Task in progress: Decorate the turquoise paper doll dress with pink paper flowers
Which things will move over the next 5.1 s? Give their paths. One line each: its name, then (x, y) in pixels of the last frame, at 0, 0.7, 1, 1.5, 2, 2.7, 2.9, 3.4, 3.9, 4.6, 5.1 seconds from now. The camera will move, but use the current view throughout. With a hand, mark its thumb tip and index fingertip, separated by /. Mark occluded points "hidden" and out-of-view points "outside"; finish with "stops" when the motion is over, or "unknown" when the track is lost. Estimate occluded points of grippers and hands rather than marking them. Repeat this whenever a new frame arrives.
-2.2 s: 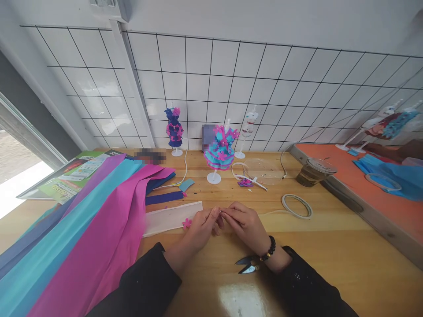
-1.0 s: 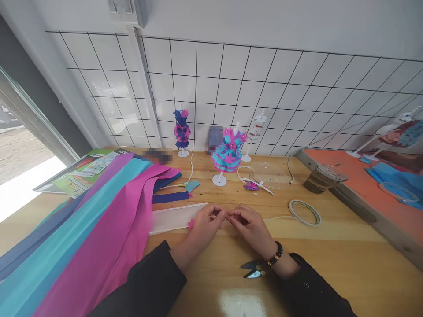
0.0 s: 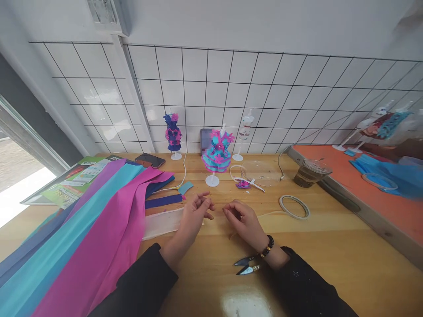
left hand: (211, 198)/(210, 193) (217, 176)/(214, 173) (216, 175)/(211, 172) (216, 170)/(206, 168) (214, 169)/(203, 164) (216, 176)/(205, 173) (218, 176)/(209, 174) (221, 173)/(213, 170) (223, 172)/(218, 171) (224, 170)/(220, 168) (225, 170)/(219, 167)
right hand: (227, 210)/(225, 214) (233, 201)/(230, 203) (232, 202)/(229, 205) (232, 203)/(229, 205) (231, 203)/(228, 205) (231, 202)/(228, 204) (231, 202)/(229, 204) (236, 193)/(234, 194) (230, 170)/(229, 170) (228, 168)/(226, 167) (229, 170)/(224, 166)

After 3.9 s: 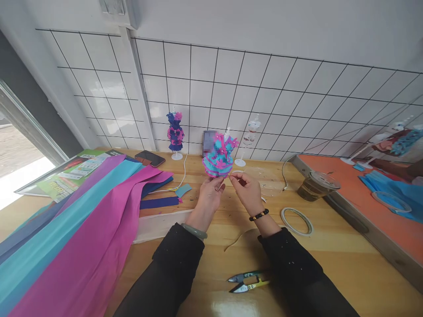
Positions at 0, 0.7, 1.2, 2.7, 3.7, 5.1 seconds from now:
right hand: (231, 177)/(230, 177) (230, 175)/(227, 173) (231, 176)/(225, 172) (230, 177)/(226, 173) (228, 179)/(225, 172) (234, 174)/(234, 166)

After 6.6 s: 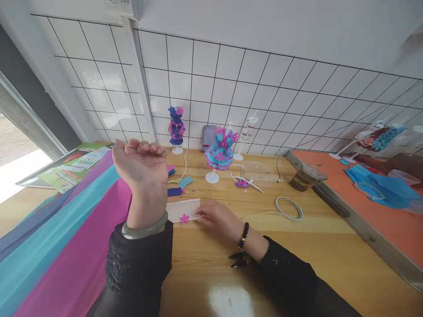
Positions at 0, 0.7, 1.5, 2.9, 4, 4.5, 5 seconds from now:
small pink paper flower: (184, 218) (196, 203) (219, 177) (221, 169) (232, 166) (230, 163) (229, 161)
left hand: (124, 141)/(136, 147) (146, 138)/(155, 145) (218, 181)/(219, 181) (221, 172)/(220, 174) (224, 167)/(226, 167) stops
right hand: (199, 221)/(196, 218) (200, 206)/(194, 199) (223, 179)/(224, 171) (227, 173)/(228, 163) (236, 166)/(239, 159) (231, 163)/(235, 156) (229, 163)/(235, 154)

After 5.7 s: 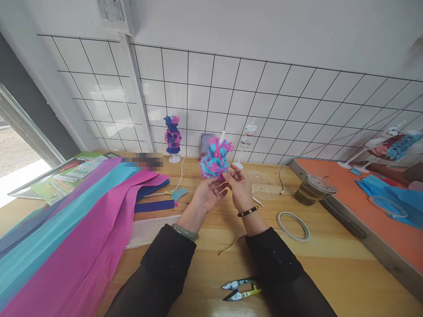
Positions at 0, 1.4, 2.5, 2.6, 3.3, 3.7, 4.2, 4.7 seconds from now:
left hand: (218, 179)/(221, 177) (220, 189)/(223, 185) (230, 131)/(231, 124) (230, 131)/(230, 124) (229, 129)/(228, 120) (217, 129)/(214, 125) (220, 178)/(210, 176) (218, 178)/(209, 174)
right hand: (226, 174)/(231, 166) (235, 169)/(236, 166) (287, 158)/(285, 151) (288, 158)/(286, 151) (283, 158)/(281, 153) (234, 176)/(230, 175) (230, 180)/(221, 166) (225, 183)/(218, 167)

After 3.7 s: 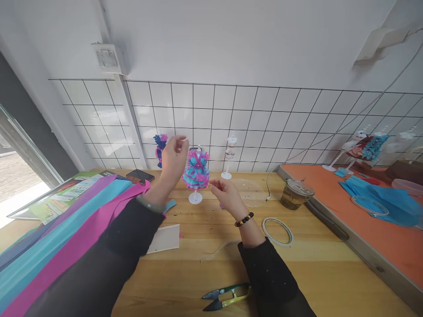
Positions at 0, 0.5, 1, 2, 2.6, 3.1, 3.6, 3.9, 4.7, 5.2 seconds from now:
thin roll of white tape: (278, 232) (278, 232) (278, 232) (278, 232) (278, 232) (278, 232) (278, 232) (278, 232) (269, 227) (257, 229)
left hand: (189, 146)/(188, 142) (198, 188)/(191, 187) (197, 188)/(190, 185) (196, 194)/(192, 195) (191, 224)/(190, 233) (189, 227)/(192, 237) (194, 230)/(195, 233) (192, 230)/(194, 233) (193, 231)/(199, 231) (190, 234)/(194, 226)
right hand: (210, 185)/(208, 184) (208, 189)/(200, 177) (206, 192)/(199, 178) (209, 183)/(210, 186) (222, 219)/(235, 237) (212, 260)/(207, 264) (219, 229)/(217, 233) (224, 237)/(216, 235) (203, 237)/(203, 244) (190, 243)/(188, 250)

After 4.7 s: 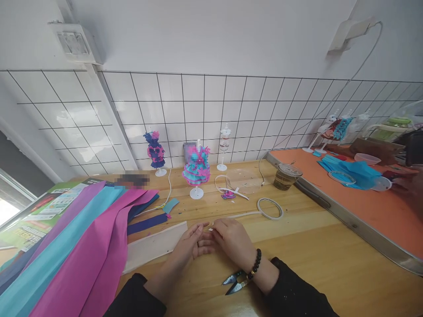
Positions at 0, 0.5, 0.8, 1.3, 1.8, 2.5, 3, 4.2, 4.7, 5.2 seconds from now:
yellow-handled thread snips: (237, 282) (237, 282) (237, 282) (237, 282) (234, 281) (219, 254) (214, 240) (210, 244) (214, 247) (215, 245)
thin roll of white tape: (270, 209) (263, 212) (252, 217) (247, 217) stops
left hand: (205, 225)/(209, 224) (202, 228)/(204, 220) (198, 230)/(196, 215) (201, 230)/(197, 217) (199, 230)/(196, 219) (200, 230)/(196, 219) (199, 230)/(199, 224) (198, 224)/(195, 227) (196, 222)/(194, 225) (197, 227)/(194, 222)
right hand: (214, 229)/(215, 236) (205, 237)/(203, 244) (205, 239)/(203, 246) (207, 245)/(201, 246) (243, 285)/(238, 268) (218, 253)/(222, 251) (214, 231)/(213, 236) (211, 233)/(213, 244) (213, 230)/(209, 248) (214, 230)/(209, 247)

